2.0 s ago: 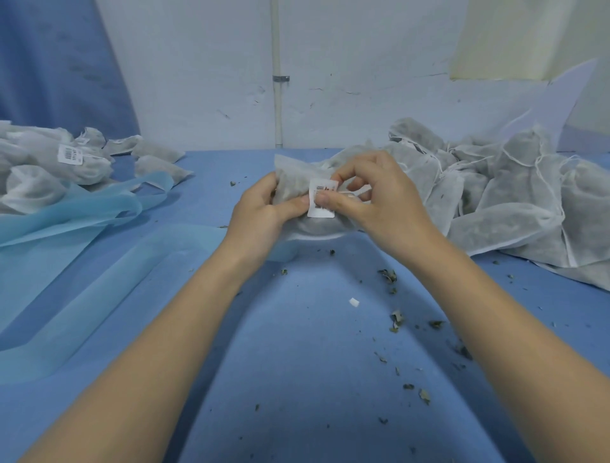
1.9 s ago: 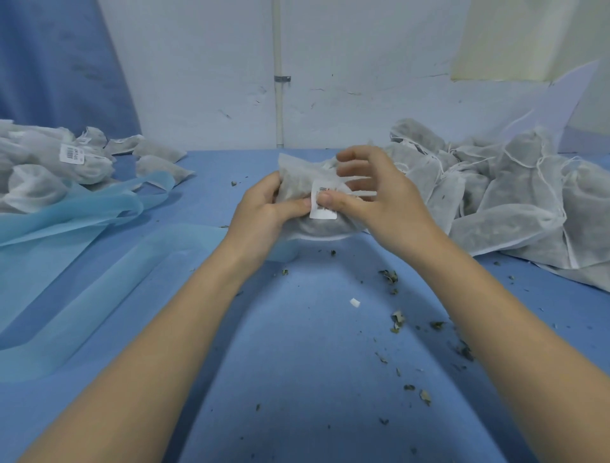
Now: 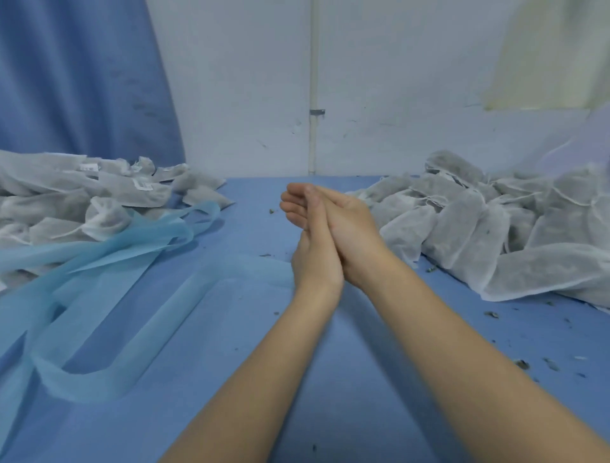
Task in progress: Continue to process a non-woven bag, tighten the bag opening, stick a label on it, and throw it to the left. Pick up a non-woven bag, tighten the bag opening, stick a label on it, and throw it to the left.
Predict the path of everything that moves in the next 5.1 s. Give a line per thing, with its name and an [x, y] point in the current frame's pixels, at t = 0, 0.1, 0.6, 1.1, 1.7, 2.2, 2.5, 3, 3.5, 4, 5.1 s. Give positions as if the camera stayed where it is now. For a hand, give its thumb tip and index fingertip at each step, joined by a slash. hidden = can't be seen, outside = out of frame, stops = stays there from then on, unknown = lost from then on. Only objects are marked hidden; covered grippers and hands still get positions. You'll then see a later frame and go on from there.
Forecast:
white non-woven bag: [543, 270] [543, 270] [543, 270] [496, 303] [382, 290] [354, 318] [333, 319] [346, 317] [330, 312] [329, 314] [316, 315]
left hand: [317, 188]/[335, 198] [352, 205]/[378, 239] [515, 267]/[519, 258] [546, 261]/[541, 247] [431, 285]/[411, 268] [445, 282]/[439, 242] [440, 268]/[429, 289] [430, 255]/[429, 262] [415, 255]/[419, 262] [416, 261]/[422, 276] [417, 266]/[422, 273]
right hand: [300, 190]/[284, 194] [345, 196]/[331, 201] [519, 218]/[504, 218] [537, 217]/[516, 221] [457, 247]/[490, 295] [448, 245]/[450, 278] [453, 249]/[464, 290] [460, 271]/[441, 251] [421, 281]/[394, 238] [419, 283]/[404, 265] [428, 266]/[426, 281]

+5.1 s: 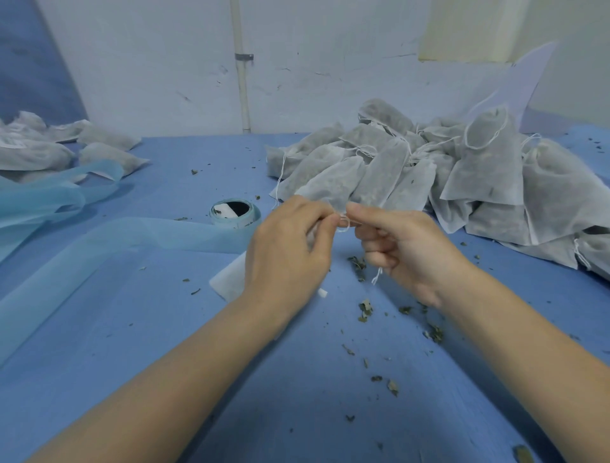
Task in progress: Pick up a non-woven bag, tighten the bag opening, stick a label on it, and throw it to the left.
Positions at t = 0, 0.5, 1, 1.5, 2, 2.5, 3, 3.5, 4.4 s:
white non-woven bag: [248, 279] [248, 279] [248, 279] [260, 274] [324, 304] [336, 312] [357, 257] [328, 238] [265, 187]
left hand: [331, 213]/[338, 221] [322, 205]/[325, 220] [326, 212]/[331, 194] [329, 200]/[327, 207] [341, 185]/[352, 206] [301, 160]/[310, 171] [358, 230]/[357, 234] [322, 208]/[328, 219] [273, 173]/[265, 179]
right hand: [341, 211]/[338, 227] [333, 222]/[336, 230] [347, 213]/[341, 216] [341, 206]/[335, 215] [344, 191]/[343, 204] [330, 191]/[326, 195] [408, 200]/[408, 203] [353, 205]/[359, 210] [315, 176]/[308, 175]

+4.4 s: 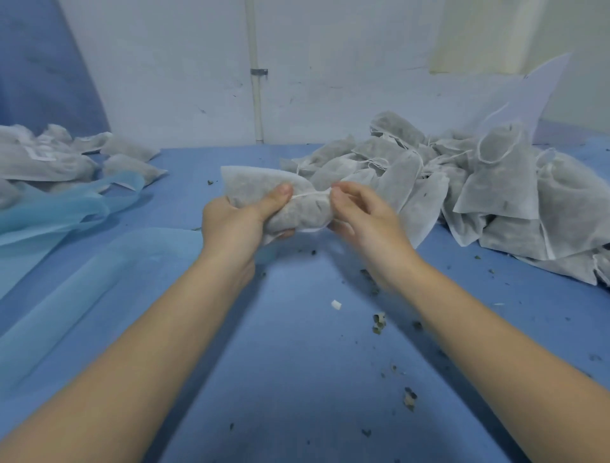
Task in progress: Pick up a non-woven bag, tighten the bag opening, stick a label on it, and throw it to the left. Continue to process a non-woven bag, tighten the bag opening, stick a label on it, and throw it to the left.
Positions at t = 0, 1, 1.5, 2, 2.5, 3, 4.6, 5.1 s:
white non-woven bag: [281, 200] [241, 196] [241, 197] [241, 196] [248, 185] [277, 196] hidden hidden
small white printed label: hidden [271, 239] [266, 244] [265, 245] [268, 205] [294, 196] hidden hidden
left hand: [290, 187]/[281, 193] [245, 176]/[222, 187] [239, 177]/[216, 188] [241, 178]/[216, 190] [275, 180]/[246, 177] [281, 183]/[278, 183] unknown
right hand: [330, 190]/[323, 189] [228, 254]/[248, 215] [263, 244]/[273, 227] [262, 244]/[274, 251] [263, 206]/[275, 200] [284, 197]/[299, 188] [139, 114]/[135, 96] [260, 148]/[242, 146]

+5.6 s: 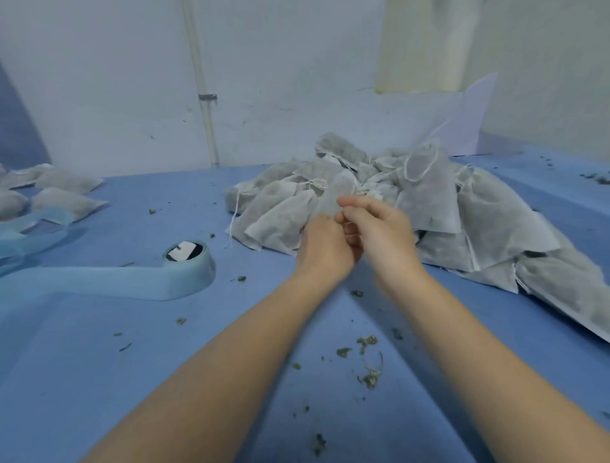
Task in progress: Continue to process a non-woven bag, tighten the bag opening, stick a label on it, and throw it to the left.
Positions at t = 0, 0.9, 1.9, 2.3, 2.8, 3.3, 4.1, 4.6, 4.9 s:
white non-woven bag: [364, 241] [307, 263] [184, 323] [166, 329] [152, 336] [160, 340] [156, 342] [155, 344] [148, 345]
left hand: [349, 235]/[352, 239] [303, 268]/[303, 254] [290, 259]/[283, 269] [270, 247]/[273, 255] [263, 242]/[264, 260] [257, 255]/[265, 266] [278, 264]/[286, 272] [273, 270]/[278, 274] [265, 268]/[271, 279]
right hand: [345, 213]/[335, 200] [336, 216]/[333, 232] [294, 228]/[301, 261] [290, 244]/[291, 248] [270, 260]/[246, 231] [271, 262]/[272, 253] [275, 267]/[276, 276] [278, 268]/[274, 267] [275, 274]/[273, 277]

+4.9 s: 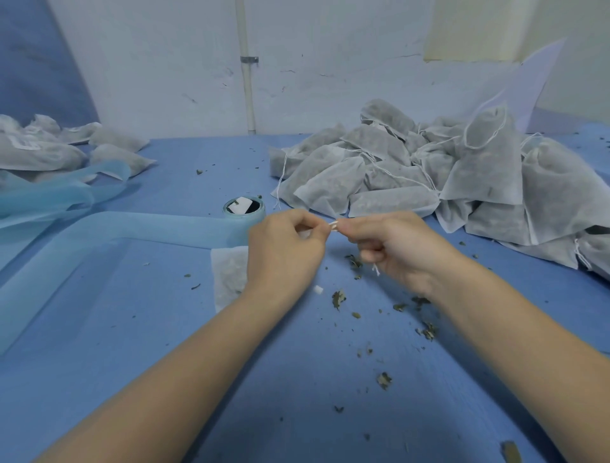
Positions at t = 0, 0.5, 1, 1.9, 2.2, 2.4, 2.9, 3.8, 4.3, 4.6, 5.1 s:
white non-woven bag: [238, 275] [238, 275] [239, 268] [345, 293] [352, 266] [372, 238] [334, 226] [217, 165] [233, 181] [239, 186] [240, 187]
left hand: [325, 224]/[334, 233] [319, 214]/[327, 209] [309, 205]/[308, 219] [307, 170]/[316, 175] [324, 191]/[317, 205] [361, 234]/[358, 245] [321, 231]/[348, 207] [205, 152]/[205, 160] [214, 164]/[213, 176] [220, 169]/[217, 183] [220, 170]/[215, 190]
right hand: [334, 231]/[330, 234] [345, 215]/[348, 223] [330, 220]/[327, 225] [340, 191]/[346, 198] [384, 169]/[379, 171] [424, 171]/[425, 169] [347, 198]/[348, 198] [276, 227]/[283, 200] [229, 233]/[241, 208] [224, 239]/[244, 206] [250, 227]/[259, 230]

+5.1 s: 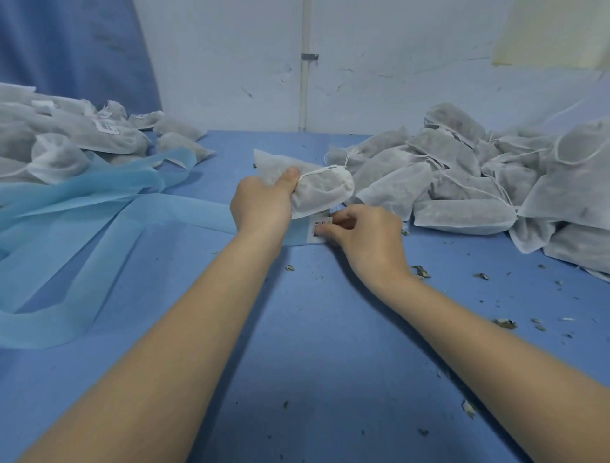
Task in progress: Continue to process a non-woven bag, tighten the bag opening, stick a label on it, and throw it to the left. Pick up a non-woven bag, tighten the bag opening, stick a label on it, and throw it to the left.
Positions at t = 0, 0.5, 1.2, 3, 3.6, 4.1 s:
white non-woven bag: [308, 185] [309, 186] [356, 190] hidden hidden hidden
white non-woven bag: [464, 216] [464, 216] [464, 216] [464, 216] [464, 216] [478, 223]
small white printed label: [318, 229] [303, 243] [357, 193] hidden hidden hidden
left hand: [292, 167]/[281, 185] [292, 166]/[281, 185] [361, 180]/[341, 194] [280, 111]/[294, 122] [457, 228]/[465, 213] [469, 226]/[456, 215]
right hand: [315, 227]/[324, 230] [297, 252]/[313, 252] [348, 193]/[367, 187] [266, 120]/[251, 120] [482, 184]/[476, 170] [486, 186]/[469, 179]

